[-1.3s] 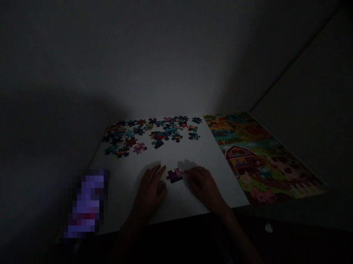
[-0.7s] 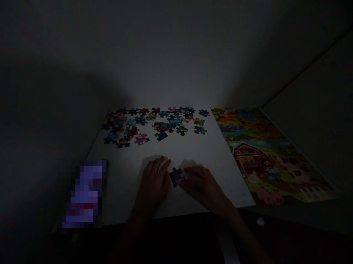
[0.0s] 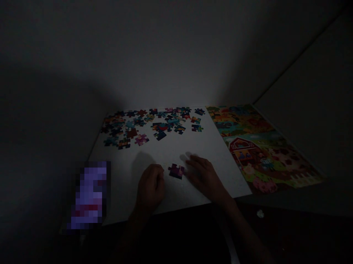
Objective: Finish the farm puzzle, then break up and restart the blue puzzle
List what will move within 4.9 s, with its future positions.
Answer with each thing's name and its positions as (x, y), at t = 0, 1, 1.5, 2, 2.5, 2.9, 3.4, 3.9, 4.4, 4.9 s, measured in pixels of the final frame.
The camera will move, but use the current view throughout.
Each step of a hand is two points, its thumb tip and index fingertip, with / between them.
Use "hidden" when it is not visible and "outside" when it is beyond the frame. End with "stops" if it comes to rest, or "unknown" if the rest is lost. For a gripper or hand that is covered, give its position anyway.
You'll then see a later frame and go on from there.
purple puzzle piece: (176, 171) (179, 156) (179, 155) (179, 155) (180, 155) (180, 154) (175, 162) (172, 155) (181, 165) (181, 165)
blue and green puzzle piece: (197, 128) (197, 128) (195, 128) (195, 128) (195, 128) (196, 128) (195, 129) (195, 128) (181, 139) (179, 140)
left hand: (159, 176)/(163, 178) (174, 160)/(178, 149) (162, 150)/(164, 151) (164, 149)/(166, 149) (173, 159)/(181, 153) (177, 162)/(183, 153) (179, 165)/(175, 155) (173, 154)/(170, 151) (183, 166)/(182, 164) (170, 152)/(174, 150)
right hand: (188, 174)/(185, 161) (199, 141)/(197, 141) (199, 127)/(197, 123) (198, 127)/(196, 123) (199, 131)/(196, 124) (199, 132)/(196, 124) (194, 132)/(197, 127) (194, 130)/(197, 127) (186, 136)/(184, 134) (183, 145)/(181, 135)

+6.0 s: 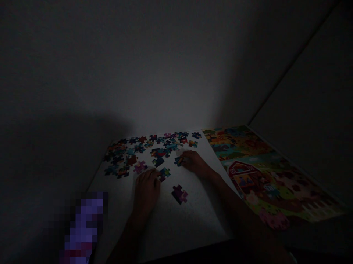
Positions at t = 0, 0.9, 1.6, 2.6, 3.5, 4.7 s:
blue and green puzzle piece: (164, 174) (159, 174) (161, 173) hidden (138, 178) (138, 178)
blue puzzle piece with yellow streak: (179, 161) (180, 153) (168, 164) stops
orange and teal puzzle piece: (193, 144) (193, 144) (191, 147) (189, 137) stops
left hand: (155, 180)/(161, 174) (155, 179)/(158, 172) (158, 180)/(163, 174) (159, 163)/(159, 156) (180, 173)/(184, 163) (171, 164)/(170, 155)
right hand: (181, 164)/(179, 158) (183, 155)/(183, 148) (193, 150)/(191, 146) (176, 162)/(174, 160) (174, 140)/(173, 136) (179, 150)/(179, 147)

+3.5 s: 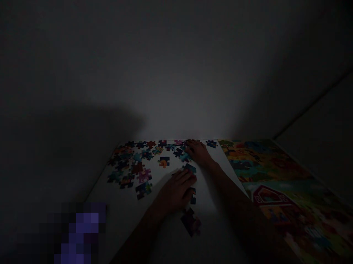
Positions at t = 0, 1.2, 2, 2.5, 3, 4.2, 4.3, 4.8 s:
purple puzzle piece: (191, 222) (191, 222) (191, 222) (191, 222) (191, 222) (191, 222) (191, 222) (196, 237)
orange and teal puzzle piece: (228, 167) (228, 167) (228, 167) (203, 170) stops
left hand: (192, 191)/(198, 179) (182, 178)/(180, 167) (184, 180)/(184, 169) (185, 180)/(188, 174) (185, 181)/(187, 173) (193, 192)/(193, 175) (190, 188)/(187, 171) (201, 212)/(202, 188)
right hand: (186, 148)/(185, 143) (191, 162)/(191, 157) (196, 161)/(192, 157) (197, 159)/(198, 150) (209, 158)/(205, 149) (212, 147)/(209, 144) (213, 147)/(210, 144) (211, 150)/(212, 142)

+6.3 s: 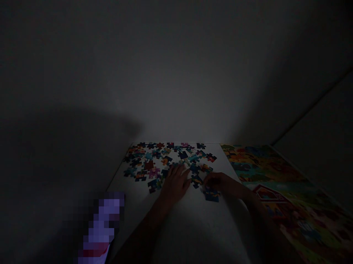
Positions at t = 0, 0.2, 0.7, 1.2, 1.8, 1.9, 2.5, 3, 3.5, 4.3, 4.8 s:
purple puzzle piece: hidden hidden (181, 184) (181, 184) (181, 184) (181, 184) (181, 184) (181, 184) (181, 184) (182, 189) (183, 192)
dark blue puzzle piece: (212, 194) (210, 187) (203, 187) (212, 186) stops
navy edge puzzle piece: hidden hidden (169, 161) (168, 160) (168, 159) (169, 159) (167, 173) stops
left hand: (189, 179)/(189, 170) (191, 183)/(188, 172) (176, 170)/(173, 163) (173, 170)/(172, 161) (173, 171)/(172, 161) (172, 170)/(173, 162) (170, 169)/(172, 169) (169, 169)/(170, 168) (169, 169)/(170, 169) (182, 194)/(184, 185) (183, 197)/(184, 188)
right hand: (209, 189)/(204, 186) (205, 186)/(202, 181) (195, 188)/(192, 179) (201, 184)/(195, 179) (208, 180)/(200, 175) (212, 173)/(206, 169) (217, 168)/(214, 166) (218, 168)/(214, 166) (217, 170)/(212, 166) (185, 148)/(184, 143) (182, 149)/(187, 142)

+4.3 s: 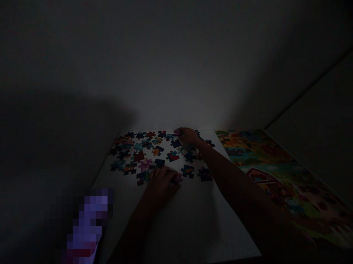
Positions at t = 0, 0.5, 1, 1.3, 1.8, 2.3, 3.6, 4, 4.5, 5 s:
purple puzzle piece: (175, 179) (177, 181) (176, 182) (177, 179) (181, 184) (182, 184) (184, 210) (181, 189) stops
pink and purple puzzle piece: (177, 133) (177, 131) (180, 133) (193, 166) (191, 183) (191, 182) (191, 198) (192, 185) stops
left hand: (176, 184)/(177, 175) (177, 186)/(178, 178) (176, 186)/(178, 178) (176, 185)/(178, 178) (181, 188)/(184, 180) (184, 190)/(186, 179) (184, 211)/(186, 198) (182, 193)/(188, 181) (175, 173)/(181, 171) (187, 192)/(188, 179)
right hand: (178, 136)/(177, 131) (175, 137)/(180, 130) (180, 134)/(182, 135) (194, 165)/(195, 165) (194, 180)/(191, 180) (191, 180)/(189, 178) (204, 237)/(190, 230) (207, 180)/(200, 167) (190, 171)/(187, 164) (198, 157)/(194, 156)

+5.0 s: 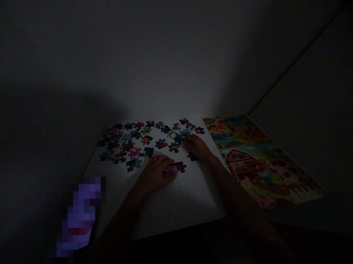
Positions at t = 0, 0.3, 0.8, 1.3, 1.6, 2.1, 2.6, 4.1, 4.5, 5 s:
blue and green puzzle piece: (134, 164) (134, 164) (134, 164) (134, 164) (134, 164) (134, 164) (134, 164) (134, 164) (132, 166) (143, 157)
dark blue puzzle piece: (192, 156) (194, 155) (192, 154) (190, 149) (189, 149) (191, 149) (192, 149) (186, 143) stops
right hand: (184, 143)/(181, 143) (196, 153)/(193, 148) (196, 159)/(190, 149) (192, 153)/(188, 144) (192, 153)/(187, 144) (193, 155)/(189, 145) (194, 155)/(188, 141) (185, 148)/(183, 136) (134, 172)/(128, 160) (144, 160)/(144, 153)

